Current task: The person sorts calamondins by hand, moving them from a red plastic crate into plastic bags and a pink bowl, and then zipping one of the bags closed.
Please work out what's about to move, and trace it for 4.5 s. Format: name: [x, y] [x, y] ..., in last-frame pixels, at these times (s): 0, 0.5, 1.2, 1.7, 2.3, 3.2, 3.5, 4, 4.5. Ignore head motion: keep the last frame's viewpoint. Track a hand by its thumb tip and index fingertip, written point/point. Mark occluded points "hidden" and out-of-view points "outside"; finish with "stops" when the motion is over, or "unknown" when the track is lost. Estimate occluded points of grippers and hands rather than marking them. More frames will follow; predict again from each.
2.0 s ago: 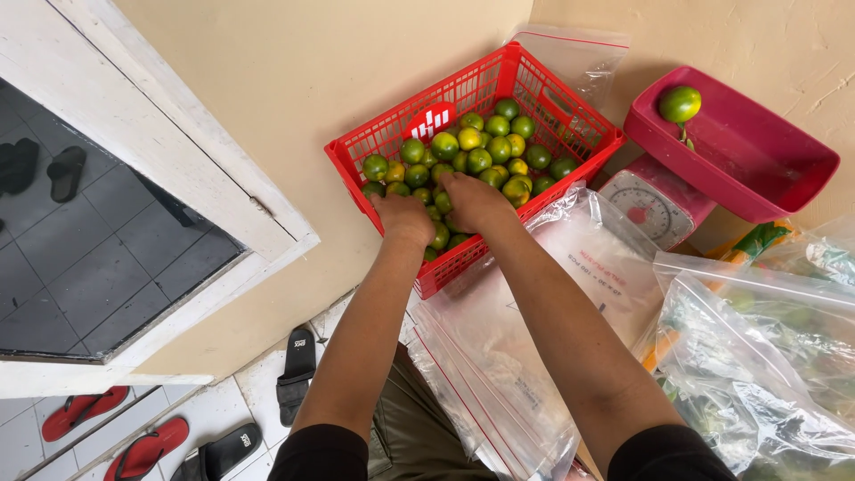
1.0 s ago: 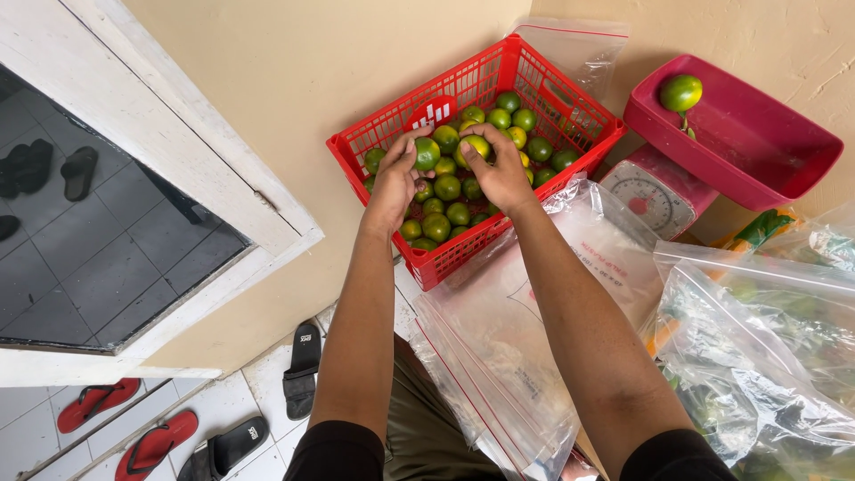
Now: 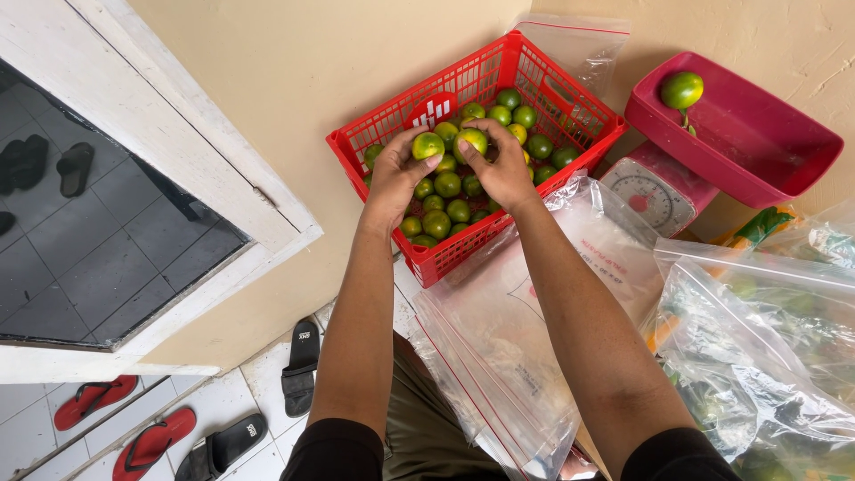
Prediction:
green calamondin: [427, 147] [426, 145] [433, 153] [436, 196] stops
yellow-green calamondin: [470, 144] [470, 141] [469, 142] [465, 148] [460, 147] [449, 149] [452, 152] stops
left hand: [438, 155]/[426, 123] [438, 152]/[428, 122] [439, 157]/[436, 131] [438, 199]/[439, 183] [444, 146]/[448, 130] stops
right hand: [462, 135]/[463, 123] [460, 137]/[462, 121] [466, 141]/[474, 123] [456, 149]/[468, 123] [455, 143]/[462, 129] [449, 150]/[455, 131] [460, 146]/[454, 135] [450, 147]/[455, 132] [458, 140]/[458, 133]

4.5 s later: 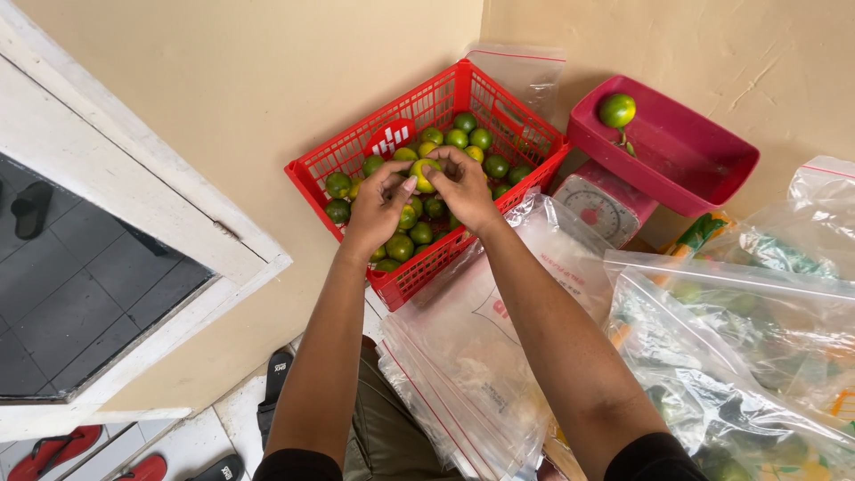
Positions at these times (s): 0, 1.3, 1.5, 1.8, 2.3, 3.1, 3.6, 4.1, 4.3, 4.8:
yellow-green calamondin: [425, 175] [634, 126] [638, 124] [642, 119] [650, 110] stops
green calamondin: hidden hidden hidden hidden hidden hidden hidden hidden [398, 178] [385, 158]
left hand: [414, 178]/[417, 161] [596, 179]/[627, 139] [595, 180]/[626, 139] [579, 179]/[614, 136] [401, 190]/[403, 164] [390, 222]/[384, 203] [386, 225]/[385, 209] [396, 206]/[381, 193] [393, 161]/[392, 164] [399, 158]/[389, 142]
right hand: [426, 164]/[426, 157] [657, 115]/[650, 113] [664, 115]/[651, 110] [652, 91]/[644, 86] [458, 137]/[450, 127] [430, 215]/[424, 176] [421, 173]/[420, 163] [421, 164]/[419, 162] [426, 155]/[421, 154] [416, 183]/[418, 151]

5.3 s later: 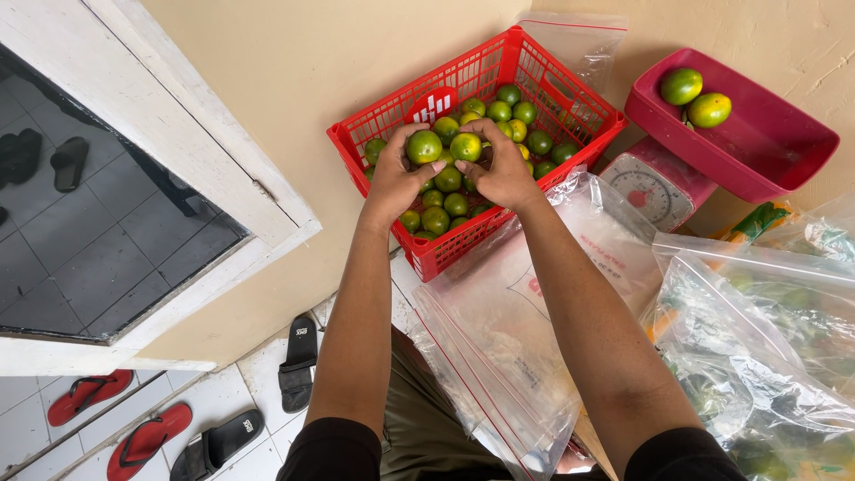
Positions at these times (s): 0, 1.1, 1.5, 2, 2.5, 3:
green calamondin: [423, 147] [429, 149] [418, 144] [437, 149] [471, 138] [648, 78]
yellow-green calamondin: [465, 147] [464, 153] [462, 174] hidden hidden hidden
left hand: [444, 161]/[428, 125] [435, 147]/[433, 131] [423, 146]/[410, 129] [439, 148]/[430, 130] [472, 133]/[473, 108] [642, 97]/[639, 53]
right hand: [459, 158]/[461, 129] [455, 163]/[468, 137] [464, 188]/[458, 163] [465, 168]/[453, 125] [474, 136]/[473, 122] [650, 70]/[665, 65]

